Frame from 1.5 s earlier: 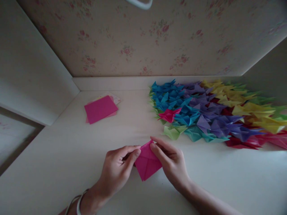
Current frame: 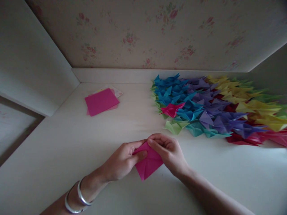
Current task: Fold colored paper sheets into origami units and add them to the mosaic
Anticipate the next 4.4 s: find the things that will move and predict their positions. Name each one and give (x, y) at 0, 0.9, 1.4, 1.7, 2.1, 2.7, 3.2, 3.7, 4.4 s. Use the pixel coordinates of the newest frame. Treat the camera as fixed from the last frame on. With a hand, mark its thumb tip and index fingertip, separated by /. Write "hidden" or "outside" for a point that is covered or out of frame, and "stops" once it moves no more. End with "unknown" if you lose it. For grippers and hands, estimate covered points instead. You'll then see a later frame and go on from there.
folded pink origami paper: (148, 160) (140, 149) (142, 146) (145, 145) (146, 153) (142, 140) (147, 153) (149, 157) (148, 156)
left hand: (153, 151)/(158, 146) (145, 142)/(145, 145) (137, 135)/(140, 126) (129, 127)/(132, 120) (138, 152)/(148, 147) (141, 140)/(142, 146) (143, 149)/(146, 145) (139, 154)/(145, 149) (141, 155)/(148, 150)
right hand: (148, 140)/(147, 144) (146, 143)/(147, 139) (151, 140)/(149, 134) (154, 139)/(151, 134) (154, 143)/(152, 139) (150, 142)/(148, 149) (155, 146)/(151, 146) (161, 148)/(158, 149) (157, 146)/(154, 146)

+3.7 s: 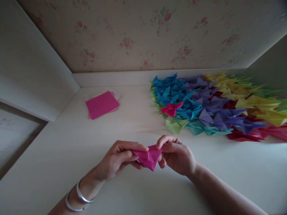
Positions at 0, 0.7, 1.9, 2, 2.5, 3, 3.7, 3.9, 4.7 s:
folded pink origami paper: (149, 156) (149, 156) (149, 157) (150, 158) (149, 153) (150, 157) (149, 157) (147, 156) (148, 148)
left hand: (140, 154)/(146, 149) (142, 156)/(149, 150) (145, 153)/(154, 147) (145, 156)/(153, 146) (142, 153)/(154, 148) (141, 159)/(151, 153) (145, 151)/(152, 144) (146, 150)/(151, 144) (142, 146)/(147, 144)
right hand: (161, 148)/(158, 149) (158, 146)/(154, 146) (155, 147)/(151, 147) (156, 146)/(153, 147) (158, 145)/(155, 145) (160, 149)/(156, 148) (160, 150)/(149, 151) (154, 150)/(146, 149) (154, 142)/(150, 142)

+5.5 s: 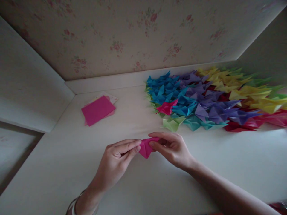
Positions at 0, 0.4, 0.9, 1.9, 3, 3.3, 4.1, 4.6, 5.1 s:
folded pink origami paper: (147, 147) (145, 149) (145, 151) (147, 156) (143, 142) (141, 144) (142, 149) (144, 153) (143, 153)
left hand: (139, 148)/(144, 142) (140, 148)/(143, 145) (141, 151)/(142, 154) (141, 149)/(141, 158) (138, 143)/(139, 147) (139, 143)/(140, 150) (138, 143)/(142, 151) (139, 146)/(141, 157) (139, 145)/(142, 157)
right hand: (150, 143)/(147, 138) (149, 144)/(146, 141) (147, 148)/(144, 144) (145, 147)/(146, 155) (141, 150)/(140, 151) (142, 146)/(143, 155) (147, 145)/(143, 155) (148, 147)/(146, 158) (148, 147)/(145, 158)

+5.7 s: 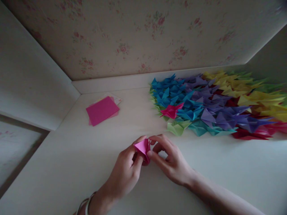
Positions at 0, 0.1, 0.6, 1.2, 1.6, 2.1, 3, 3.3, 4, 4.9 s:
folded pink origami paper: (143, 150) (144, 150) (147, 151) (150, 153) (154, 154) (155, 159) (152, 159) (151, 156) (144, 153) (149, 150)
left hand: (144, 151)/(148, 137) (143, 151)/(148, 138) (143, 154)/(150, 139) (146, 159)/(150, 138) (151, 162)/(150, 138) (147, 147)/(150, 144) (148, 148)/(149, 145) (147, 147)/(144, 144) (144, 144)/(138, 138) (145, 153)/(150, 146)
right hand: (149, 154)/(147, 142) (146, 161)/(145, 146) (154, 152)/(145, 145) (154, 153)/(147, 149) (156, 152)/(147, 145) (154, 155)/(148, 154) (154, 153)/(148, 152) (156, 151)/(148, 148) (153, 154)/(144, 153) (155, 156)/(149, 152)

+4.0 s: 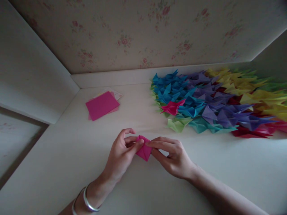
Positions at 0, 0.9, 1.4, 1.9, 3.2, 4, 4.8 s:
folded pink origami paper: (144, 148) (149, 145) (151, 146) (151, 146) (151, 147) (150, 155) (149, 148)
left hand: (144, 139)/(137, 133) (144, 148)/(150, 141) (146, 146)/(150, 141) (144, 149)/(144, 151) (145, 145)/(149, 140) (145, 143)/(148, 140) (146, 146)/(148, 157)
right hand: (153, 149)/(144, 148) (155, 151)/(149, 147) (154, 143)/(153, 143) (156, 143)/(155, 147) (154, 143)/(152, 140) (151, 142)/(149, 144) (154, 145)/(153, 154)

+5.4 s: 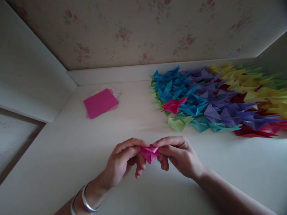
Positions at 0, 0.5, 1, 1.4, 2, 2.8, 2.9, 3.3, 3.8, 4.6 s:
folded pink origami paper: (150, 153) (149, 149) (149, 149) (148, 147) (149, 149) (149, 150) (149, 151) (149, 148) (148, 147) (145, 142)
left hand: (141, 146)/(148, 146) (140, 143)/(146, 141) (146, 142)/(150, 153) (145, 145)/(151, 148) (149, 147)/(150, 156) (146, 143)/(148, 157) (147, 145)/(148, 156) (144, 149)/(148, 150) (142, 150)/(147, 147) (143, 142)/(146, 136)
right hand: (158, 147)/(153, 147) (159, 149)/(151, 151) (157, 146)/(150, 153) (152, 141)/(148, 146) (151, 142)/(149, 151) (150, 142)/(149, 151) (150, 142)/(150, 152) (148, 149)/(146, 151) (152, 148)/(145, 149) (149, 144)/(143, 140)

